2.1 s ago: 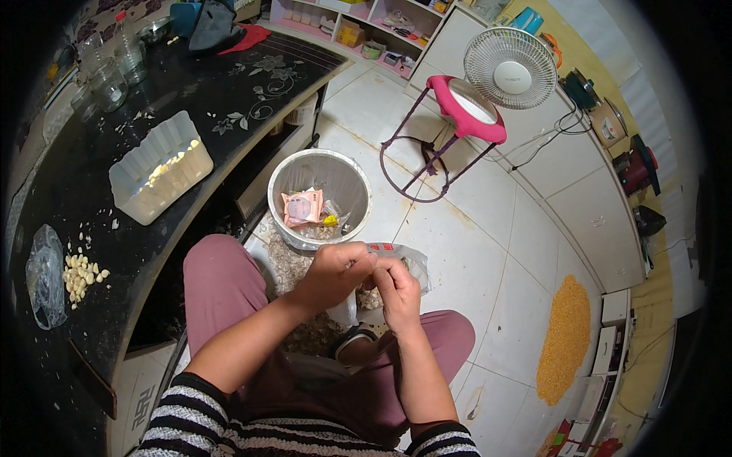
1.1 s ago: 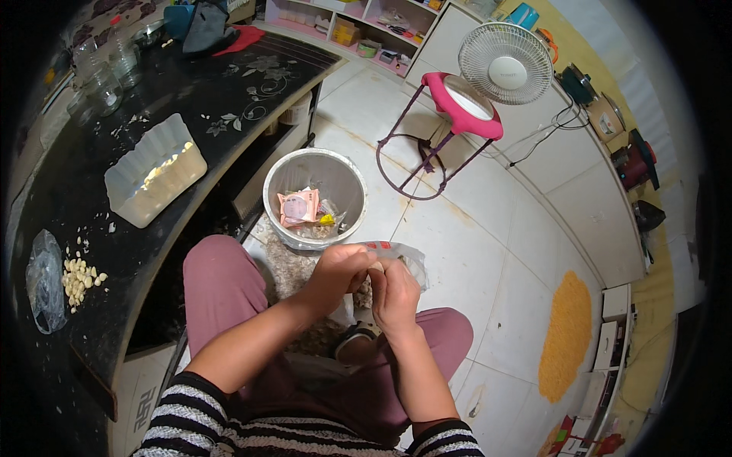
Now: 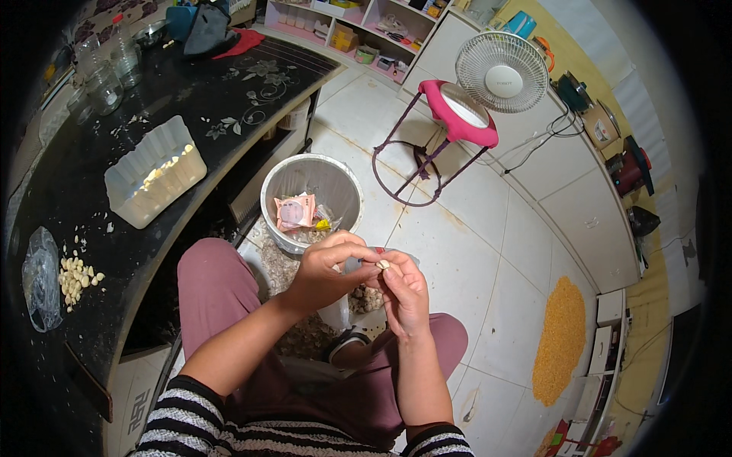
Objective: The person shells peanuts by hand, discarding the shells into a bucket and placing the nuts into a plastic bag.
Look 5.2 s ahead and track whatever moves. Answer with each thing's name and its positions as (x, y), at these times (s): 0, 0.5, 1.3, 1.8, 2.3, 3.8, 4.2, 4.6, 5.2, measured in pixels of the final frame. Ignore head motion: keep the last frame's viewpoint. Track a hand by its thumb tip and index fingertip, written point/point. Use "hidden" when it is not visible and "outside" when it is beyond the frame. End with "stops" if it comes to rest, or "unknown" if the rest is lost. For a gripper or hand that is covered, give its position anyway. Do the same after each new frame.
left hand: (373, 270)/(376, 256) (370, 271)/(370, 263) (373, 266)/(359, 272) (368, 261)/(362, 266) (367, 265)/(368, 260) (370, 268)/(366, 267) (378, 273)/(371, 273) (367, 272)/(363, 268) (337, 225)/(361, 234)
right hand: (388, 267)/(382, 255) (378, 277)/(385, 260) (371, 274)/(379, 261) (373, 274)/(381, 261) (373, 271)/(380, 261) (383, 271)/(371, 273) (387, 272)/(377, 274) (389, 260)/(377, 254) (376, 269)/(371, 258)

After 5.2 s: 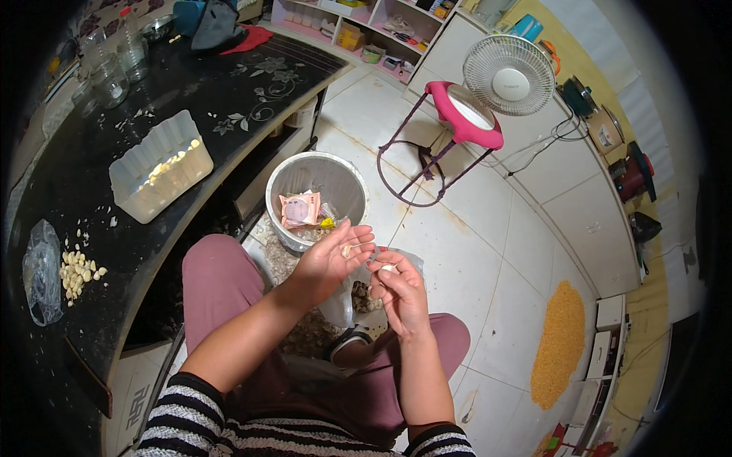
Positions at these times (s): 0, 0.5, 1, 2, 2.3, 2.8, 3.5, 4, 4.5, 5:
pale garlic clove: (389, 268) (396, 272) (404, 275) hidden hidden hidden hidden hidden hidden hidden
pale garlic clove: (345, 250) (372, 260) (382, 259) (380, 263) (385, 266) (381, 271) hidden hidden hidden (380, 273)
left hand: (344, 223)/(367, 233) (368, 243)/(392, 246) (376, 265)/(381, 255) (376, 264)/(380, 256) (375, 267)/(382, 259) (376, 270)/(379, 257) (372, 284)/(377, 276) (374, 284)/(378, 270) (374, 287)/(378, 277) (376, 275)/(377, 263)
right hand: (382, 269)/(378, 258) (380, 259)/(376, 261) (385, 262)/(385, 259) (384, 265)/(385, 258) (386, 265)/(386, 258) (384, 271)/(383, 264) (377, 288)/(379, 283) (380, 285)/(381, 280) (379, 287)/(380, 282) (386, 271)/(378, 265)

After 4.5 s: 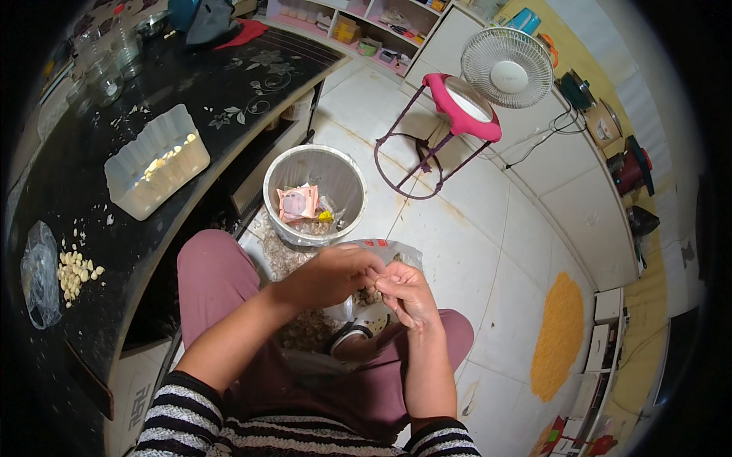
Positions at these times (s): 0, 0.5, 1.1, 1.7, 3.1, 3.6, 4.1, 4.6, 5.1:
left hand: (374, 280)/(378, 270) (377, 268)/(377, 256) (375, 280)/(376, 267) (378, 284)/(381, 264) (375, 260)/(377, 256) (374, 259)/(374, 249) (375, 261)/(376, 249) (375, 262)/(377, 253) (374, 262)/(376, 255)
right hand: (379, 280)/(381, 275) (387, 264)/(378, 257) (387, 272)/(380, 273) (387, 270)/(380, 273) (381, 263)/(383, 252) (380, 268)/(382, 259) (381, 267)/(382, 260) (377, 272)/(380, 265) (374, 270)/(380, 266)

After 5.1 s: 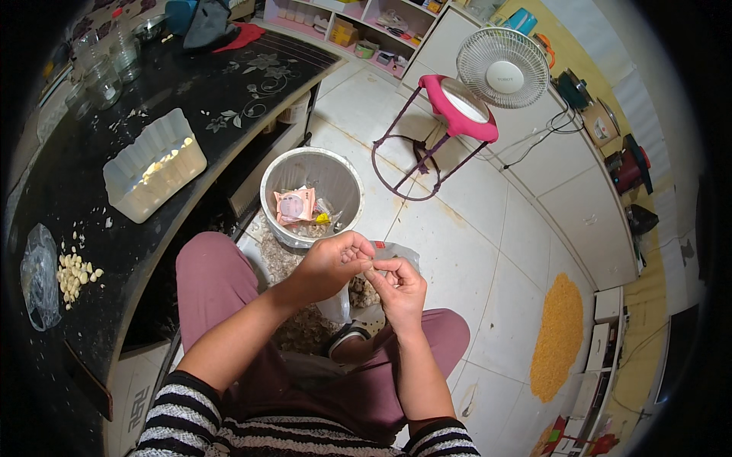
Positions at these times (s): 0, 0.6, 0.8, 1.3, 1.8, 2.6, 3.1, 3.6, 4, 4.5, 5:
pale garlic clove: (371, 263) (385, 260) (383, 258) (376, 262) (374, 260) (380, 255) (379, 256) (372, 259) (370, 258) (384, 256) hidden
left hand: (368, 263)/(371, 256) (371, 272)/(375, 257) (370, 271)/(371, 251) (370, 257)/(370, 245) (369, 256)/(366, 242) (369, 253)/(367, 241) (369, 261)/(370, 247) (364, 255)/(366, 245) (364, 255)/(360, 246) (369, 261)/(368, 244) (372, 264)/(372, 247)
right hand: (369, 271)/(374, 267) (394, 260)/(384, 256) (389, 259)/(380, 255) (375, 267)/(379, 252) (371, 265)/(377, 249) (388, 255)/(384, 248) (378, 261)/(378, 250) (371, 264)/(376, 256) (369, 265)/(373, 254) (389, 256)/(381, 249) (376, 263)/(378, 244)

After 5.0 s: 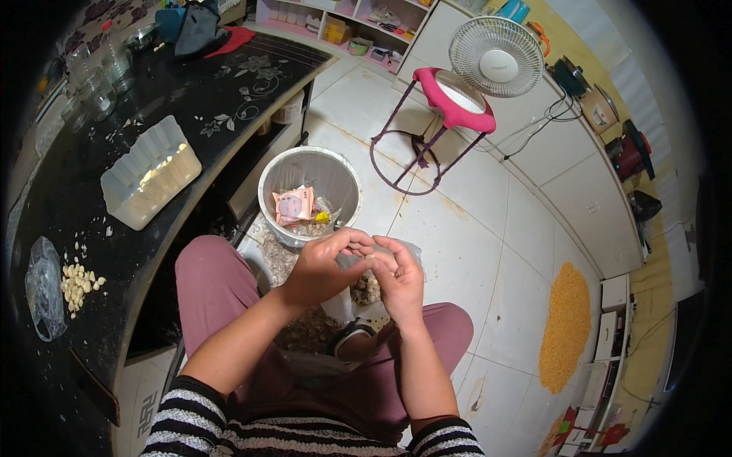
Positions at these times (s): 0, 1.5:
left hand: (369, 260)/(368, 243) (318, 242)/(317, 235)
right hand: (373, 259)/(376, 240) (359, 240)/(349, 238)

